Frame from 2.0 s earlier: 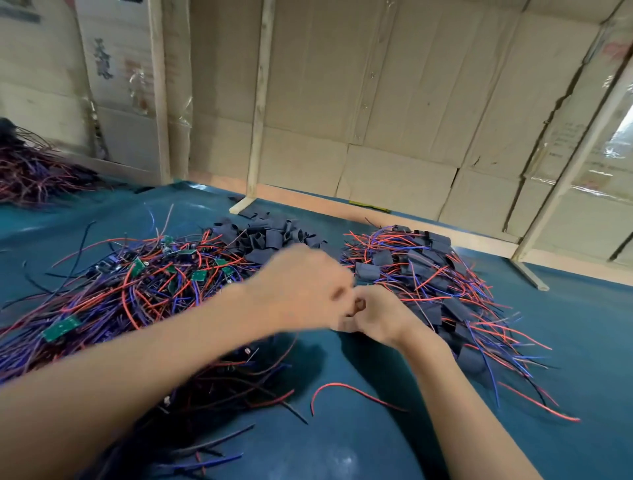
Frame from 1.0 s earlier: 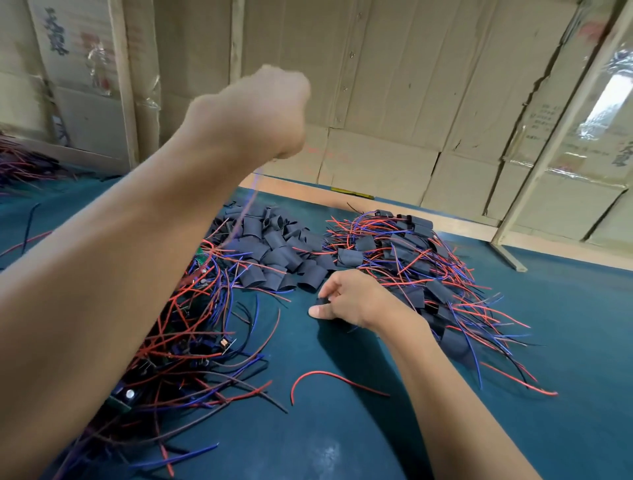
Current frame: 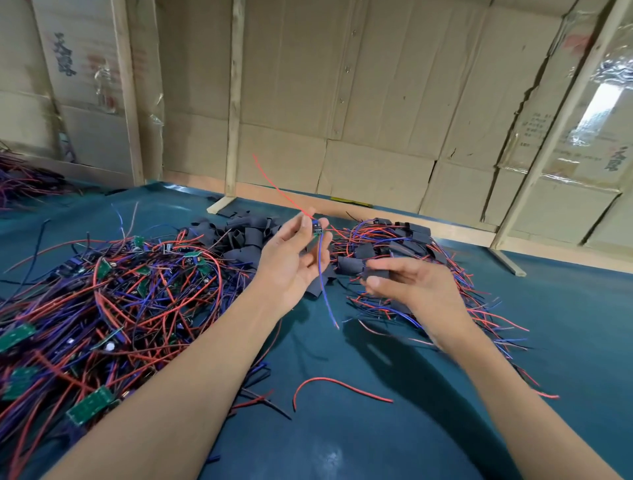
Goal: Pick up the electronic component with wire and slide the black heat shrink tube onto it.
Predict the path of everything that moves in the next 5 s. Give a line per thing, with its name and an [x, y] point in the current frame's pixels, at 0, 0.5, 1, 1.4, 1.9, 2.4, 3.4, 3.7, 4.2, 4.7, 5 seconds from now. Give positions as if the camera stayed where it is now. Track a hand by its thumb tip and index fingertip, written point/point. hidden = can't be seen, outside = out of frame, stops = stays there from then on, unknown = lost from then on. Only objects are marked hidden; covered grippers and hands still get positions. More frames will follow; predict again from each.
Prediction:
small circuit board with red and blue wires: [316, 227] [292, 215] [295, 220] [294, 224] [298, 222] [299, 223] [357, 242] [358, 245] [359, 247] [377, 260] [388, 264]
black heat shrink tube: [377, 272] [401, 264] [399, 265] [400, 264] [399, 267] [393, 269] [391, 289] [382, 303] [384, 291] [393, 276] [412, 291]
left hand: [310, 221]/[316, 215] [293, 214]/[286, 202] [297, 218]/[292, 205] [295, 221]/[290, 208] [301, 222]/[299, 206] [302, 224]/[301, 208] [355, 243]/[359, 235] [357, 246]/[362, 239] [363, 251]/[368, 244] [374, 265]/[376, 254] [379, 272]/[381, 259]
right hand: [370, 286]/[371, 267] [393, 277]/[409, 247] [387, 281]/[400, 249] [396, 279]/[397, 249] [394, 280]/[398, 256] [388, 286]/[392, 262] [378, 296]/[370, 287] [390, 299]/[371, 309] [395, 289]/[381, 280] [395, 292]/[400, 268] [387, 294]/[396, 287]

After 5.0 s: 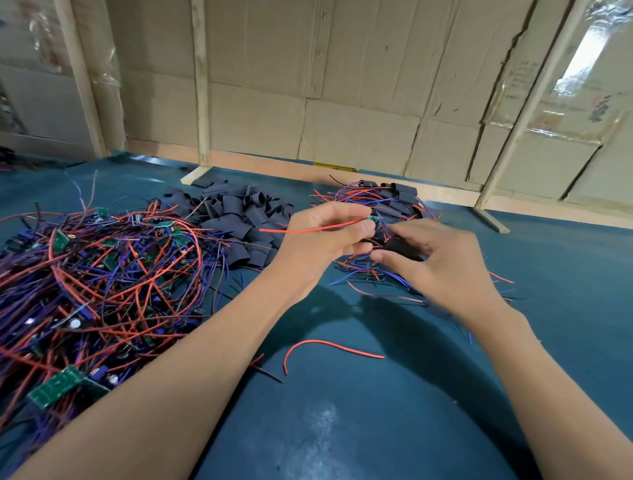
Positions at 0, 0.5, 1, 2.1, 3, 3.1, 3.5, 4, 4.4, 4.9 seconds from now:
small circuit board with red and blue wires: [375, 222] [372, 219] [383, 249] [395, 246] [389, 256] [392, 240] hidden hidden hidden hidden
black heat shrink tube: [401, 247] [413, 247] [395, 259] [404, 249] [391, 259] [400, 243] [398, 261] [408, 265] stops
black heat shrink tube: hidden hidden hidden hidden hidden hidden [301, 250] [302, 251] [320, 251] [339, 241]
left hand: [366, 230]/[368, 217] [365, 227]/[367, 217] [379, 248]/[381, 242] [388, 244]/[386, 241] [392, 255]/[385, 252] [384, 234]/[376, 209] [226, 253]/[191, 222] [178, 236]/[168, 221] [196, 249]/[162, 232] [191, 197]/[179, 187]
right hand: [376, 253]/[384, 245] [376, 250]/[396, 253] [360, 278]/[373, 232] [371, 257]/[415, 251] [373, 264]/[393, 256] [379, 241]/[402, 241] [390, 267]/[396, 224] [295, 262]/[301, 254] [315, 266]/[321, 234] [331, 258]/[339, 227]

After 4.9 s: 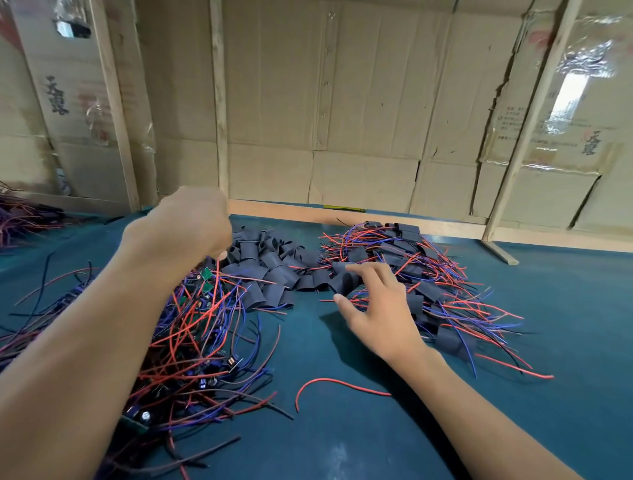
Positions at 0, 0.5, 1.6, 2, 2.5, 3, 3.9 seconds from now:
small circuit board with red and blue wires: [210, 263] [270, 174] [307, 261] [330, 258] [340, 263] [326, 255] [294, 255]
black heat shrink tube: [345, 282] [349, 268] [397, 267] [390, 263] [391, 265] [371, 285] [366, 301]
left hand: [214, 250]/[204, 242] [289, 156]/[269, 174] [314, 263]/[314, 251] [333, 246]/[343, 247] [339, 260]/[356, 257] [326, 255]/[333, 237] [271, 235]/[314, 237]
right hand: [338, 298]/[345, 269] [343, 283]/[356, 258] [388, 267]/[407, 257] [387, 268]/[395, 259] [387, 274]/[394, 261] [363, 274]/[359, 284] [333, 316]/[355, 315]

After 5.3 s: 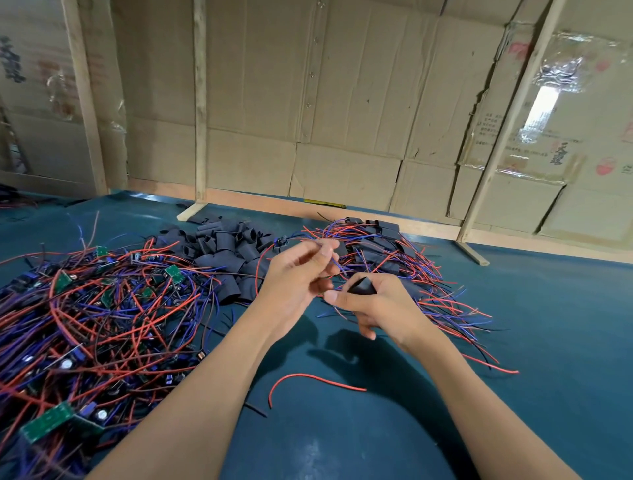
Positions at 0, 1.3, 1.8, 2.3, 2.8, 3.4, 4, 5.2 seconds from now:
small circuit board with red and blue wires: [281, 243] [302, 266] [305, 264] [304, 261] [308, 238] [311, 247] [314, 233] [311, 243]
black heat shrink tube: [362, 288] hidden hidden hidden hidden hidden hidden [376, 285]
left hand: [331, 251]/[342, 249] [318, 243]/[345, 278] [327, 264]/[333, 273] [307, 256]/[329, 258] [308, 242]/[323, 227] [309, 235]/[335, 232] [312, 238]/[319, 220] [305, 236]/[294, 212]
right hand: [325, 298]/[347, 303] [346, 283]/[370, 308] [349, 282]/[374, 305] [358, 277]/[383, 301] [358, 275]/[384, 301] [371, 273]/[394, 299] [373, 274]/[397, 303] [349, 280]/[378, 296]

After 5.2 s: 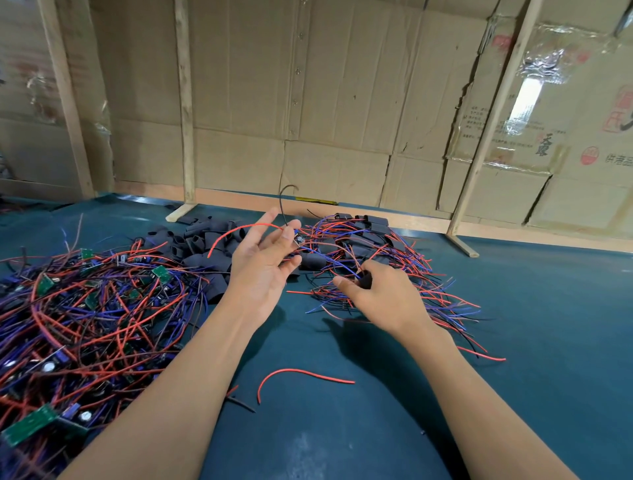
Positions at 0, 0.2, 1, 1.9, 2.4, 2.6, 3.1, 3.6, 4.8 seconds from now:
small circuit board with red and blue wires: [298, 239] [302, 243] [352, 271] [337, 258] [337, 262] [337, 265] [341, 279] [347, 281] [340, 271]
black heat shrink tube: [364, 279] [363, 280] [360, 274] [360, 267] [359, 272] [359, 272] [355, 284] [359, 284] [354, 272]
left hand: [292, 232]/[280, 209] [297, 235]/[285, 210] [345, 269]/[346, 245] [330, 259]/[334, 244] [331, 260]/[336, 248] [330, 265]/[337, 252] [339, 279]/[345, 265] [341, 281]/[345, 278] [333, 273]/[331, 271]
right hand: [337, 274]/[367, 290] [336, 276]/[366, 291] [351, 278]/[362, 274] [344, 251]/[340, 271] [335, 283]/[340, 244] [334, 281]/[338, 247] [328, 294]/[331, 274] [340, 291]/[347, 278] [351, 281]/[352, 257]

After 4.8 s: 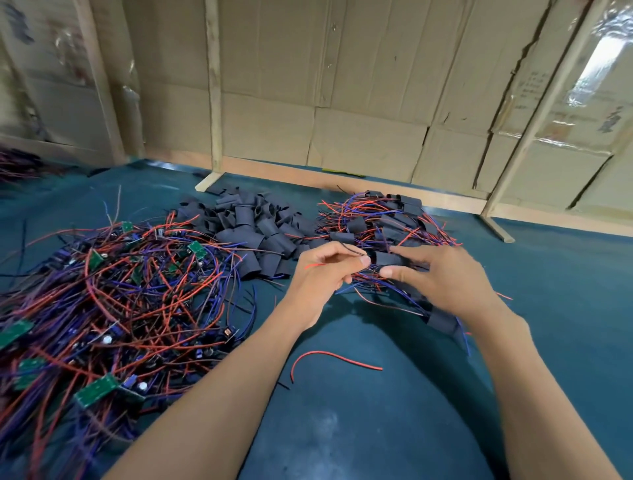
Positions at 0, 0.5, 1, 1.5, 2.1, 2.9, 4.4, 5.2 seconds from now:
small circuit board with red and blue wires: [374, 258] [368, 266] [391, 261] hidden hidden hidden hidden hidden
black heat shrink tube: hidden hidden hidden [276, 248] [313, 264] [279, 301] [320, 280] [326, 308]
small circuit board with red and blue wires: hidden hidden hidden hidden hidden [238, 308] [281, 282] [285, 326]
left hand: [366, 260]/[364, 257] [363, 269]/[363, 264] [288, 241]/[269, 227] [205, 237]/[204, 236] [226, 277]/[200, 230] [253, 267]/[243, 246] [194, 306]/[178, 296] [193, 290]/[181, 288]
right hand: [385, 271]/[385, 242] [385, 271]/[384, 251] [408, 257]/[405, 234] [267, 265]/[281, 270] [314, 270]/[313, 270] [244, 305]/[246, 297] [281, 278]/[282, 285] [307, 335]/[292, 315]

